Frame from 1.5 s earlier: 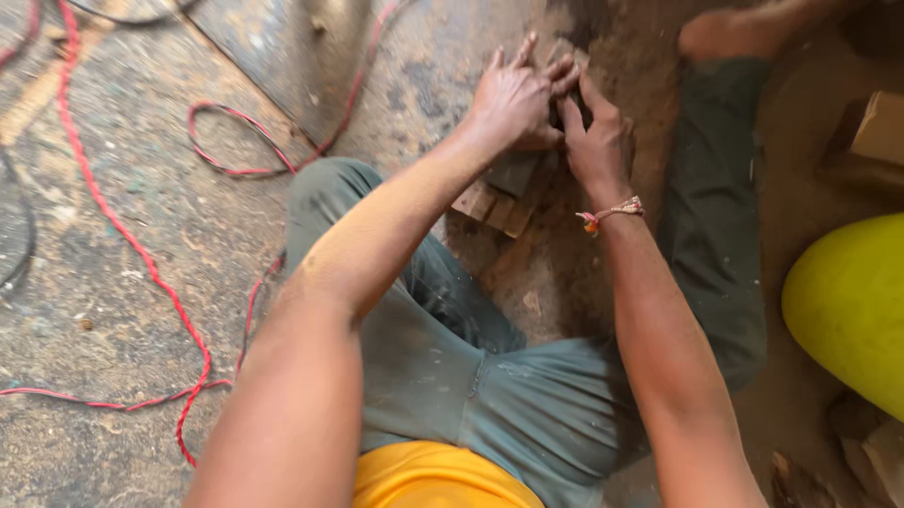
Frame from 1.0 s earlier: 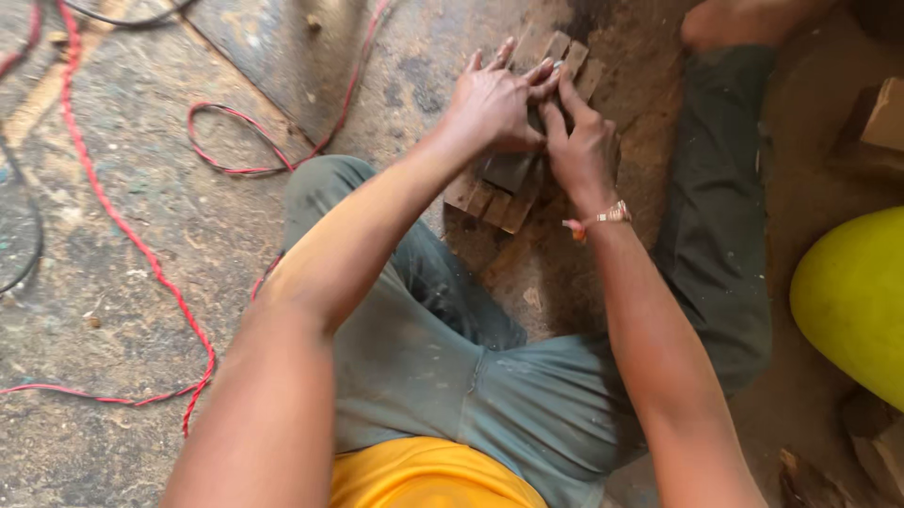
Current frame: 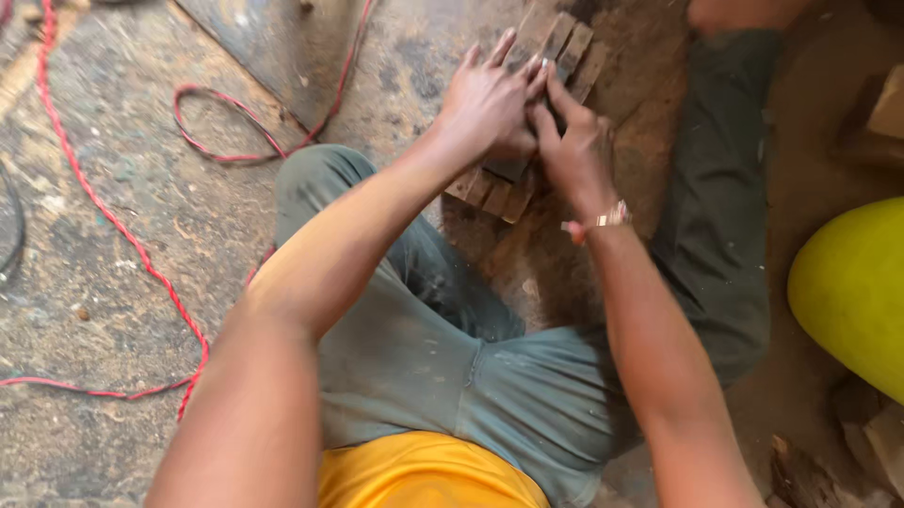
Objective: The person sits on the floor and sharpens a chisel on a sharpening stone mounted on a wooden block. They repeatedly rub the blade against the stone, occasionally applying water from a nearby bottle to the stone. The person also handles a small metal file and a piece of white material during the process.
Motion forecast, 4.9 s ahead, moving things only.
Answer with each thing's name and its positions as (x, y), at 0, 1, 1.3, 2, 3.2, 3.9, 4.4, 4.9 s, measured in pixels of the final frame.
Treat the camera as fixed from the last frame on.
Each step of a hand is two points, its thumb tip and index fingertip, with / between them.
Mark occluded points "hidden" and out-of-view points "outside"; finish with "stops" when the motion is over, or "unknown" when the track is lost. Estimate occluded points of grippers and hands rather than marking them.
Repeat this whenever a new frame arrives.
wide chisel with wooden handle: (545, 119) (557, 123) (521, 210) (534, 149) (553, 109) (509, 207) stops
left hand: (527, 135)/(549, 56) (542, 155)/(569, 78) (503, 241)/(523, 165) (530, 193)/(526, 108) (546, 140)/(546, 52) (507, 250)/(510, 157) (503, 248)/(512, 158) (510, 249)/(517, 164)
right hand: (540, 109)/(549, 66) (556, 114)/(574, 76) (521, 197)/(535, 156) (537, 156)/(535, 119) (545, 101)/(553, 62) (510, 194)/(520, 152) (514, 186)/(525, 140) (517, 196)/(528, 152)

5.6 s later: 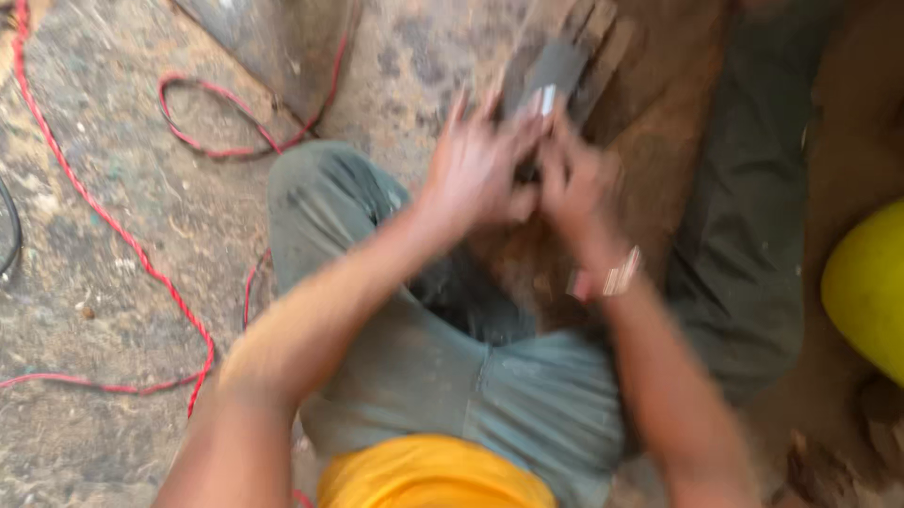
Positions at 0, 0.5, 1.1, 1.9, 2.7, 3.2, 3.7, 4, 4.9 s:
wide chisel with wooden handle: (544, 147) (531, 164) (544, 121) (529, 197) (558, 95) (551, 107) (551, 107) (521, 199) (563, 114)
left hand: (521, 199)/(541, 116) (518, 213)/(523, 127) (542, 156)/(549, 56) (517, 241)/(537, 147) (559, 134)/(561, 36) (563, 147)/(556, 56) (554, 151)/(551, 53) (514, 256)/(520, 157) (552, 163)/(575, 62)
right hand: (543, 147)/(552, 102) (531, 167)/(540, 119) (545, 115)/(554, 63) (529, 188)/(544, 140) (560, 92)/(572, 37) (557, 107)/(562, 57) (555, 111)/(563, 69) (527, 192)/(537, 149) (562, 113)/(573, 64)

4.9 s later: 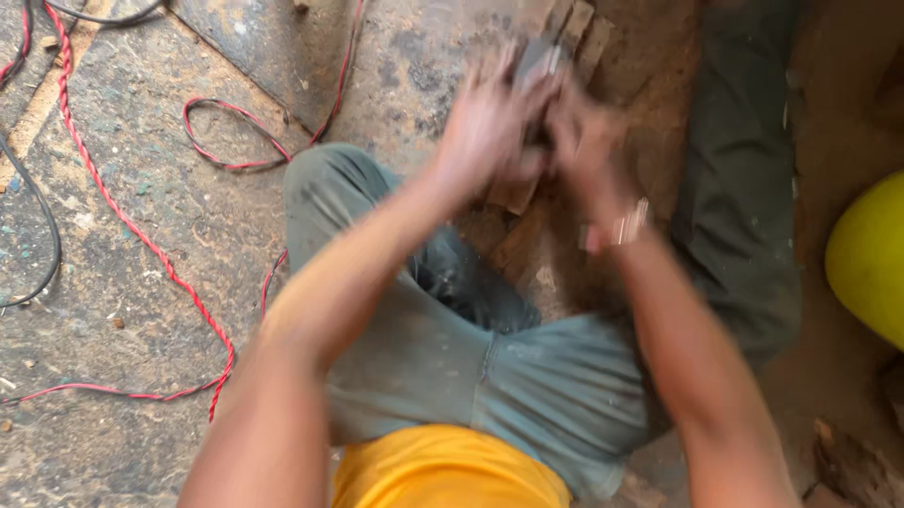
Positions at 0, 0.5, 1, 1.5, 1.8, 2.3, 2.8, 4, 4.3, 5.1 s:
wide chisel with wooden handle: (551, 113) (545, 96) (564, 59) (594, 210) (550, 225) (545, 219) (601, 131) (665, 131) (629, 117) (591, 142)
grey sharpening stone: (531, 78) (531, 78) (531, 78) (531, 78) (531, 78) (531, 78) (531, 78) (500, 181) (521, 126) (523, 100)
left hand: (545, 159)/(558, 64) (550, 139)/(556, 30) (549, 97)/(566, 11) (528, 154)/(523, 132) (524, 157)/(527, 134) (508, 137)/(505, 137) (492, 78)/(470, 62) (498, 220)/(460, 181) (517, 178)/(482, 133) (594, 179)/(562, 126)
right hand: (549, 111)/(556, 66) (536, 103)/(540, 63) (548, 57)/(569, 14) (630, 169)/(588, 170) (573, 185)/(532, 194) (531, 223)/(522, 210) (580, 188)/(601, 192) (620, 174)/(646, 173) (598, 168)/(624, 162) (606, 196)/(630, 166)

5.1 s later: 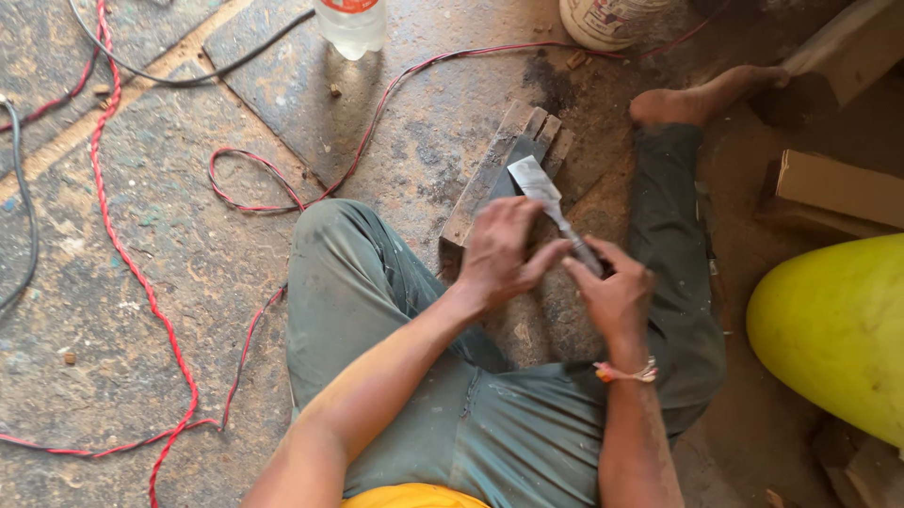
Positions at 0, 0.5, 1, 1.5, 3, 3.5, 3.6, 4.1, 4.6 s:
wide chisel with wooden handle: (558, 219) (542, 271) (543, 273) (533, 287) (540, 269) (545, 267) (541, 290) stops
left hand: (562, 245)/(537, 203) (569, 276)/(559, 269) (575, 271)/(549, 268) (570, 277)/(529, 274) (574, 263)/(537, 266) (589, 259)/(551, 256) (576, 280)/(538, 276) stops
right hand: (569, 264)/(586, 242) (559, 288)/(567, 280) (561, 298)/(574, 281) (553, 314)/(564, 299) (556, 304)/(568, 287) (571, 301)/(581, 286) (562, 320)/(576, 306) (557, 318)/(573, 305) (566, 315)/(579, 301)

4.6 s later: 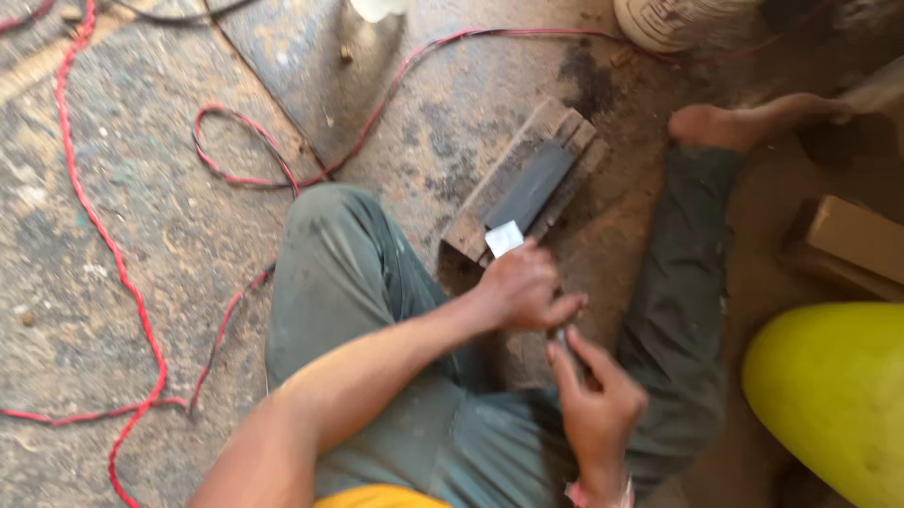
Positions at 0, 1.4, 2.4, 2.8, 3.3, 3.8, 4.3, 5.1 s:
wide chisel with wooden handle: (541, 301) (598, 224) (611, 209) (616, 199) (618, 218) (618, 225) (613, 221) (536, 287)
left hand: (579, 302)/(542, 289) (644, 209)/(605, 217) (652, 194)/(612, 197) (652, 188)/(620, 191) (655, 214)/(616, 213) (653, 222)/(616, 223) (647, 216)/(613, 210) (574, 278)/(535, 267)
right hand: (566, 341)/(582, 328) (626, 265)/(639, 249) (633, 245)/(647, 224) (642, 233)/(653, 214) (640, 257)/(653, 242) (641, 262)/(656, 248) (632, 260)/(645, 248) (553, 324)/(568, 307)

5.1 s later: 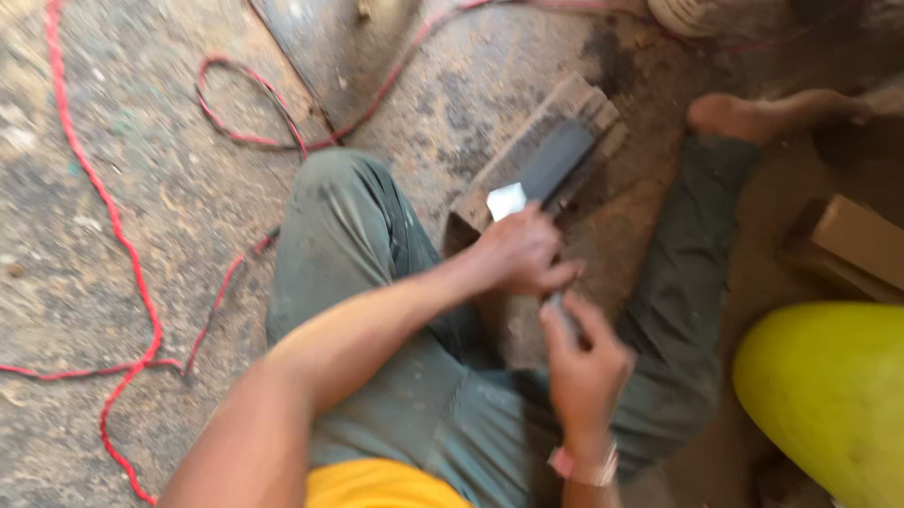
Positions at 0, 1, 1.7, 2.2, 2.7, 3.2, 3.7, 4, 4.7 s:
wide chisel with wooden handle: (541, 268) (560, 251) (584, 253) (576, 256) (569, 248) (571, 258) (558, 281) (615, 233) (552, 260)
left hand: (578, 261)/(539, 249) (596, 252)/(561, 235) (616, 251)/(585, 231) (603, 256)/(568, 242) (603, 245)/(567, 229) (600, 257)/(566, 239) (594, 274)/(556, 261) (656, 231)/(618, 216) (583, 250)/(546, 248)
right hand: (558, 304)/(574, 289) (570, 295)/(585, 284) (601, 290)/(616, 283) (590, 303)/(603, 294) (592, 290)/(605, 278) (587, 299)/(601, 290) (579, 318)/(599, 308) (624, 270)/(641, 261) (580, 301)/(594, 286)

